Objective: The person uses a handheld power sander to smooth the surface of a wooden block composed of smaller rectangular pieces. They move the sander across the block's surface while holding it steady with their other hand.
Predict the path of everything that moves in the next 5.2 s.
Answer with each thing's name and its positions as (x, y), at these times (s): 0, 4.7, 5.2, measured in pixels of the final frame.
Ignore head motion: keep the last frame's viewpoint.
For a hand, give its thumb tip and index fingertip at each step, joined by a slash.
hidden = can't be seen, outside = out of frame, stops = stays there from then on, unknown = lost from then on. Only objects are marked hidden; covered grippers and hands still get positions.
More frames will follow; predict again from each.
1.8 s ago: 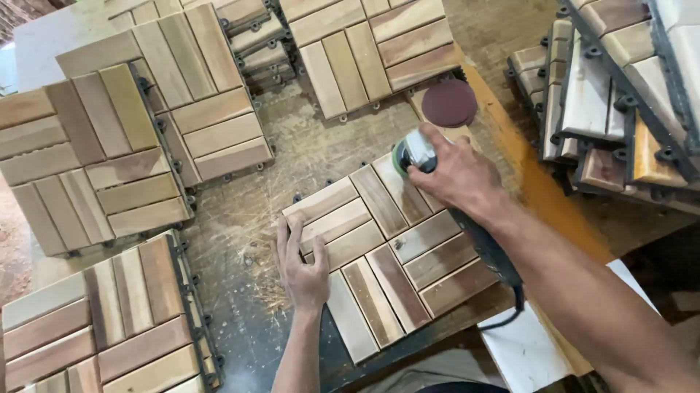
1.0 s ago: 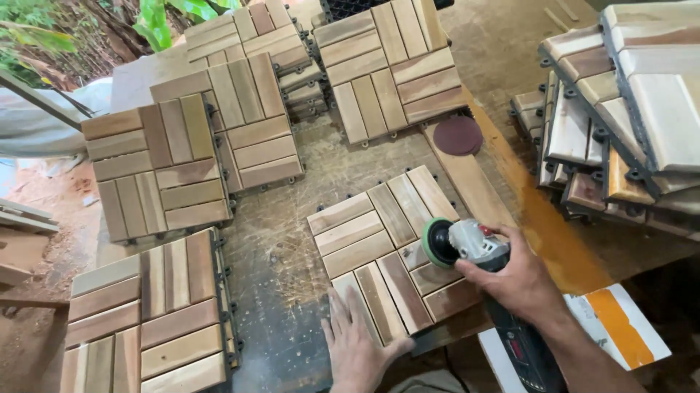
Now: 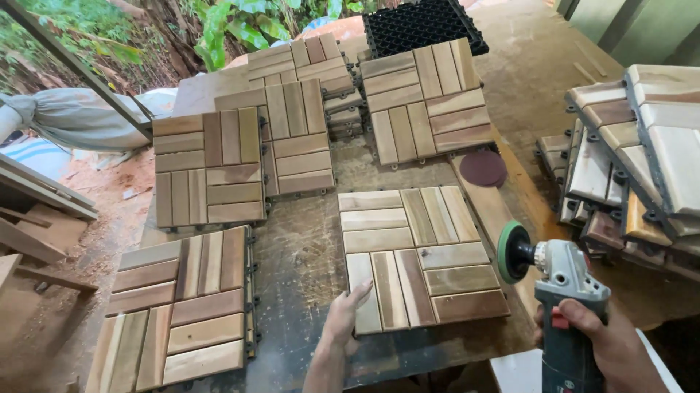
handheld power sander with green pad: (569, 319) (273, 368) outside
left hand: (371, 282)/(369, 281) outside outside
right hand: (561, 293)/(547, 289) outside/(265, 358) outside

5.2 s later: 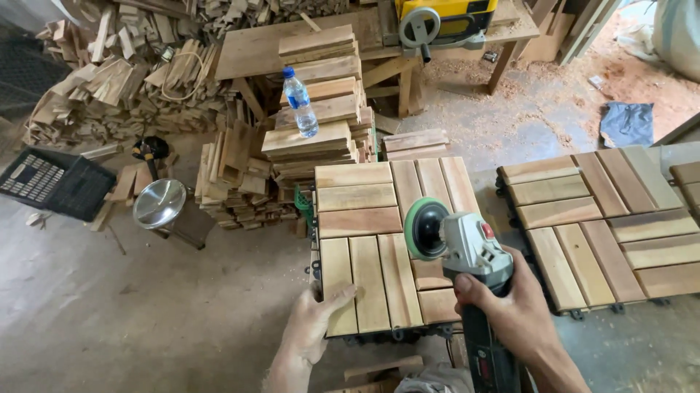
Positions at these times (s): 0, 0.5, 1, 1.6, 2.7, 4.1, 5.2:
handheld power sander with green pad: (481, 297) (551, 329) outside outside outside outside outside
wooden deck tile with tan and reddish slats: (402, 234) (446, 247) outside outside outside outside outside
left hand: (355, 285)/(335, 277) (379, 303)/(344, 278) outside/(546, 371) outside outside outside outside
right hand: (458, 275)/(478, 255) (527, 314)/(562, 282) outside outside outside outside outside

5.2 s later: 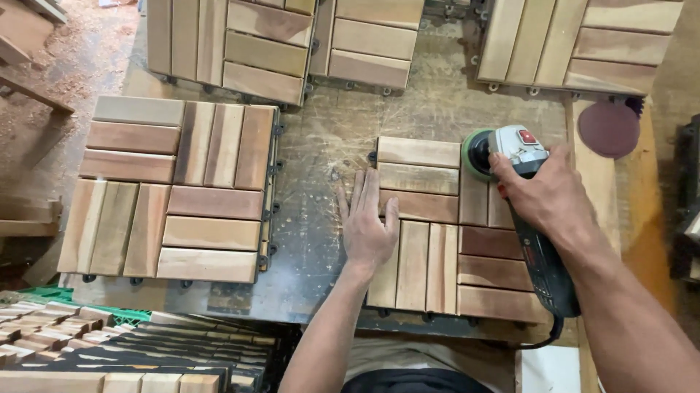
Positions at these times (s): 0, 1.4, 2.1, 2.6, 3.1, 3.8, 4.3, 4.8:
handheld power sander with green pad: (527, 202) (443, 200) (433, 223) (439, 232) (519, 258) (550, 204) (528, 233) (590, 242)
left hand: (393, 199)/(374, 171) (381, 200)/(351, 168) (367, 208)/(342, 170) (363, 213)/(342, 170) (411, 203)/(399, 165) (445, 229)/(423, 176) (442, 157)/(425, 125) (474, 159)/(452, 123)
right hand: (496, 154)/(545, 156) (394, 167)/(445, 153) (386, 194)/(433, 175) (393, 207)/(440, 189) (482, 226)/(528, 211) (521, 158)/(572, 164) (485, 210)/(531, 192) (550, 211)/(600, 200)

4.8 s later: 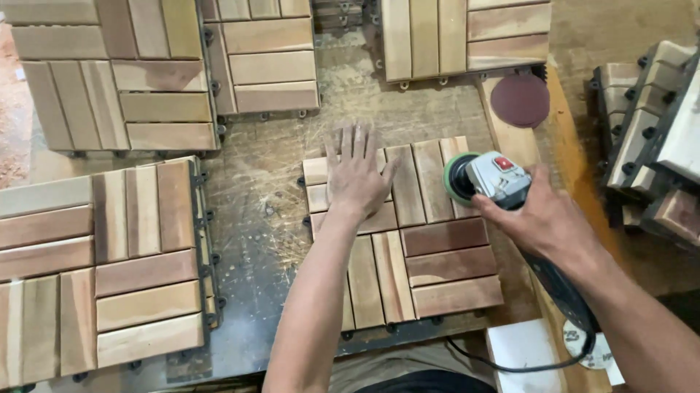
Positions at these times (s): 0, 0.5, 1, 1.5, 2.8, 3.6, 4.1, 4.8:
handheld power sander with green pad: (520, 221) (470, 174) (493, 256) (494, 185) (475, 212) (454, 182) (385, 197) (436, 189)
left hand: (401, 161)/(373, 130) (395, 152)/(368, 124) (379, 149)/(358, 119) (389, 210)/(350, 172) (366, 203)/(320, 171) (367, 202)/(320, 170) (338, 199)/(302, 172) (340, 199)/(310, 174)
right hand: (474, 200)/(522, 176) (426, 153)/(472, 130) (453, 241)/(495, 209) (453, 166)/(501, 149) (432, 195)/(463, 152) (411, 145)/(430, 108) (336, 172)/(350, 129) (387, 157)/(407, 119)

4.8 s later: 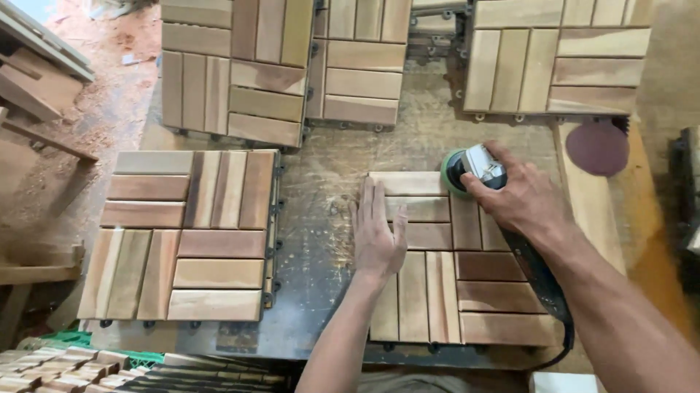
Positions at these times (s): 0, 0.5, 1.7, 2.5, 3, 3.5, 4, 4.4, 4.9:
handheld power sander with green pad: (505, 216) (570, 235) (530, 346) (554, 332) outside outside outside outside outside
right hand: (463, 178)/(485, 146) (532, 197)/(556, 162) (491, 333)/(506, 270) (516, 308)/(539, 256) (540, 373)/(574, 317) (478, 390)/(503, 325) (506, 381)/(538, 316) outside/(510, 325) outside/(533, 364)

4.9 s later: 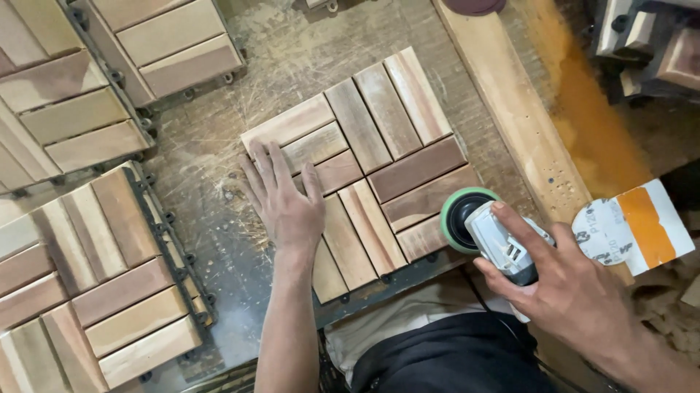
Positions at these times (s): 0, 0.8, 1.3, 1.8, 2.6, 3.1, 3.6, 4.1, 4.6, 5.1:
handheld power sander with green pad: (532, 275) (484, 287) (422, 249) (391, 200) (362, 228) (412, 272) (359, 279) (340, 200) (369, 295) (323, 185)
wooden deck tile with tan and reddish slats: (365, 176) (364, 179) (362, 179) (364, 180) (361, 181) (353, 185) (350, 188) (341, 197) stops
left hand: (310, 165)/(270, 141) (336, 186)/(306, 147) (275, 191)/(253, 161) (278, 190)/(256, 159) (273, 188)/(257, 158) (263, 194)/(254, 160) (239, 199)/(255, 162) (199, 211)/(243, 165) (210, 208)/(244, 165) (202, 208)/(237, 166)
right hand: (525, 273)/(478, 256) (445, 299)/(439, 221) (390, 267)/(375, 197) (351, 211)/(343, 145) (327, 247)/(308, 186) (383, 291)/(353, 227) (330, 306)/(302, 245) (304, 224)/(285, 162) (341, 316)/(310, 257) (283, 205)/(265, 146)

